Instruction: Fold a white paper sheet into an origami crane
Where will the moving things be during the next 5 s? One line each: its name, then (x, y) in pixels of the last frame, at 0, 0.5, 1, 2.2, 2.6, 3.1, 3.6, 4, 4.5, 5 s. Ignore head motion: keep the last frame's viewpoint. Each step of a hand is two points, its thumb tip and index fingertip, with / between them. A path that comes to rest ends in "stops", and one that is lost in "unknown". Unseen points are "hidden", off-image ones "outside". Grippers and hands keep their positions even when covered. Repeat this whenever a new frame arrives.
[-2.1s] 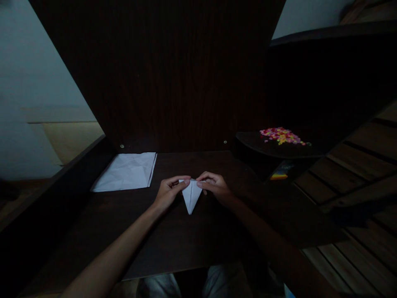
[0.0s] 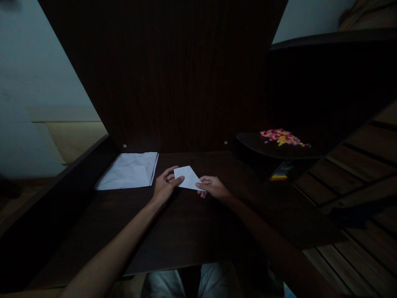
folded white origami paper: (187, 178) (188, 178) (190, 179) (196, 194) (197, 185) (197, 180) (193, 184) stops
left hand: (185, 177)/(178, 167) (186, 180)/(178, 168) (187, 182)/(180, 168) (195, 192)/(194, 186) (193, 189)/(191, 177) (190, 184)/(187, 173) (184, 184)/(188, 181) (186, 193)/(186, 184) stops
right hand: (195, 185)/(196, 186) (199, 180)/(199, 178) (200, 178)/(202, 183) (197, 188)/(195, 186) (201, 179)/(199, 176) (204, 173)/(204, 174) (200, 185)/(199, 174) (199, 190)/(195, 180) (199, 196)/(195, 181) (199, 194)/(196, 181)

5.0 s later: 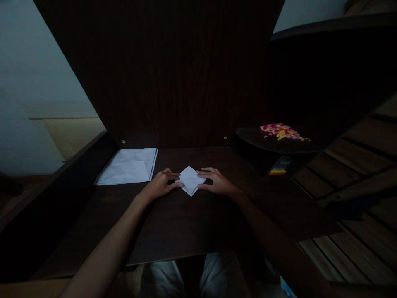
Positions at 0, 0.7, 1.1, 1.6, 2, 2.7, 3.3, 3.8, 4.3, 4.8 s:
folded white origami paper: (190, 180) (190, 181) (190, 180) (190, 181) (189, 182) (190, 183) (195, 185) stops
left hand: (183, 186)/(184, 179) (184, 187)/(183, 180) (185, 192)/(183, 181) (186, 190)/(184, 179) (181, 186)/(184, 173) (181, 182)/(184, 170) (187, 179)/(187, 172) (178, 186)/(189, 176) (187, 186)/(187, 181) (191, 187)/(189, 177)
right hand: (198, 188)/(195, 176) (199, 183)/(196, 180) (201, 181)/(196, 181) (201, 177)/(197, 179) (200, 181)/(197, 180) (200, 181)/(196, 177) (201, 178)/(202, 179) stops

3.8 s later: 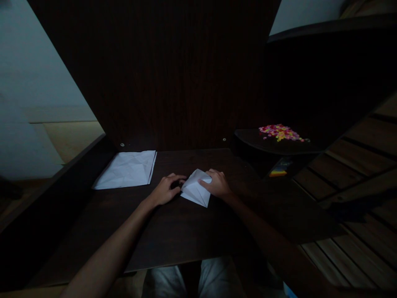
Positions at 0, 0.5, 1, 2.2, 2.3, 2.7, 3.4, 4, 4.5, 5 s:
folded white origami paper: (197, 188) (197, 187) (196, 188) (195, 189) (195, 189) (195, 189) (192, 188) stops
left hand: (178, 189)/(188, 178) (186, 188)/(187, 183) (190, 190)/(188, 180) (193, 192)/(188, 185) (192, 193)/(189, 182) (187, 189)/(189, 181) (184, 184)/(182, 179) (185, 186)/(188, 184) (186, 188)/(188, 184) (187, 190)/(190, 186)
right hand: (200, 180)/(203, 180) (200, 180)/(204, 180) (199, 181)/(203, 180) (192, 187)/(200, 182) (193, 187)/(200, 182) (194, 188)/(200, 181) (196, 186)/(198, 182) (202, 186)/(195, 181) (199, 186)/(197, 181) (197, 185)/(197, 182)

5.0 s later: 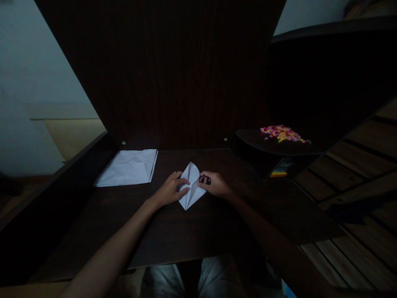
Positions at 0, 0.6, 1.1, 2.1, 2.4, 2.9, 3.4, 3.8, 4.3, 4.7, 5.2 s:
folded white origami paper: (190, 186) (191, 186) (191, 187) (191, 194) (191, 195) (194, 200) (195, 201) (195, 201) (196, 197) (196, 198) (192, 193)
right hand: (198, 184)/(198, 181) (198, 184)/(198, 181) (199, 183)/(198, 181) (197, 187)/(200, 188) (195, 187)/(199, 189) (189, 192)/(196, 189) (190, 185)/(188, 185) (192, 181)/(188, 180) (195, 177)/(195, 181) (195, 177)/(195, 180) (195, 186)/(198, 186)

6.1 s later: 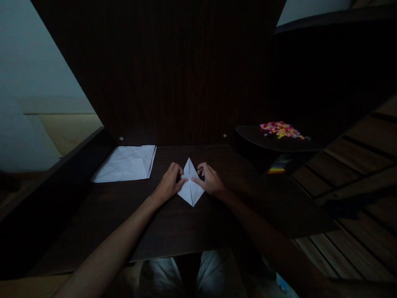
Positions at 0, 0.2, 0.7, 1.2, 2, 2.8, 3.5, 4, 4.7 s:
folded white origami paper: (191, 185) (191, 184) (191, 184) (191, 184) (191, 181) (190, 185) (187, 176) (190, 186) (192, 204)
left hand: (186, 179)/(184, 173) (186, 179)/(188, 176) (190, 190)/(192, 177) (192, 195)/(190, 173) (193, 198)/(192, 177) (191, 182)/(192, 176) (185, 173)/(185, 173) (182, 168)/(188, 175) (194, 192)/(191, 194)
right hand: (194, 179)/(196, 170) (195, 178)/(195, 174) (193, 189)/(188, 178) (193, 182)/(189, 176) (197, 177)/(195, 173) (194, 173)/(190, 175) (201, 165)/(205, 157) (197, 174)/(195, 172) (196, 172)/(196, 175)

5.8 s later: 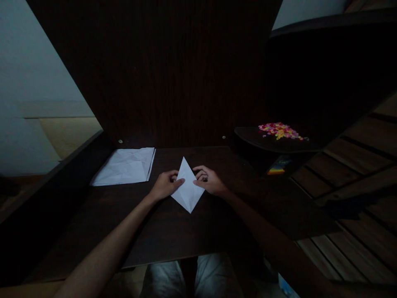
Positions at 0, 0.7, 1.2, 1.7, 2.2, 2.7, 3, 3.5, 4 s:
left hand: (185, 180)/(185, 177) (183, 185)/(184, 184) (182, 205)/(183, 183) (182, 198)/(184, 183) (183, 200)/(185, 183) (183, 203)/(184, 183) (183, 189)/(184, 183) (182, 180)/(181, 181) (187, 184)/(187, 185)
right hand: (194, 183)/(193, 171) (194, 184)/(189, 184) (196, 206)/(187, 181) (196, 200)/(187, 181) (194, 194)/(188, 183) (196, 190)/(187, 181) (195, 185)/(188, 178) (194, 184)/(190, 175) (197, 179)/(195, 176)

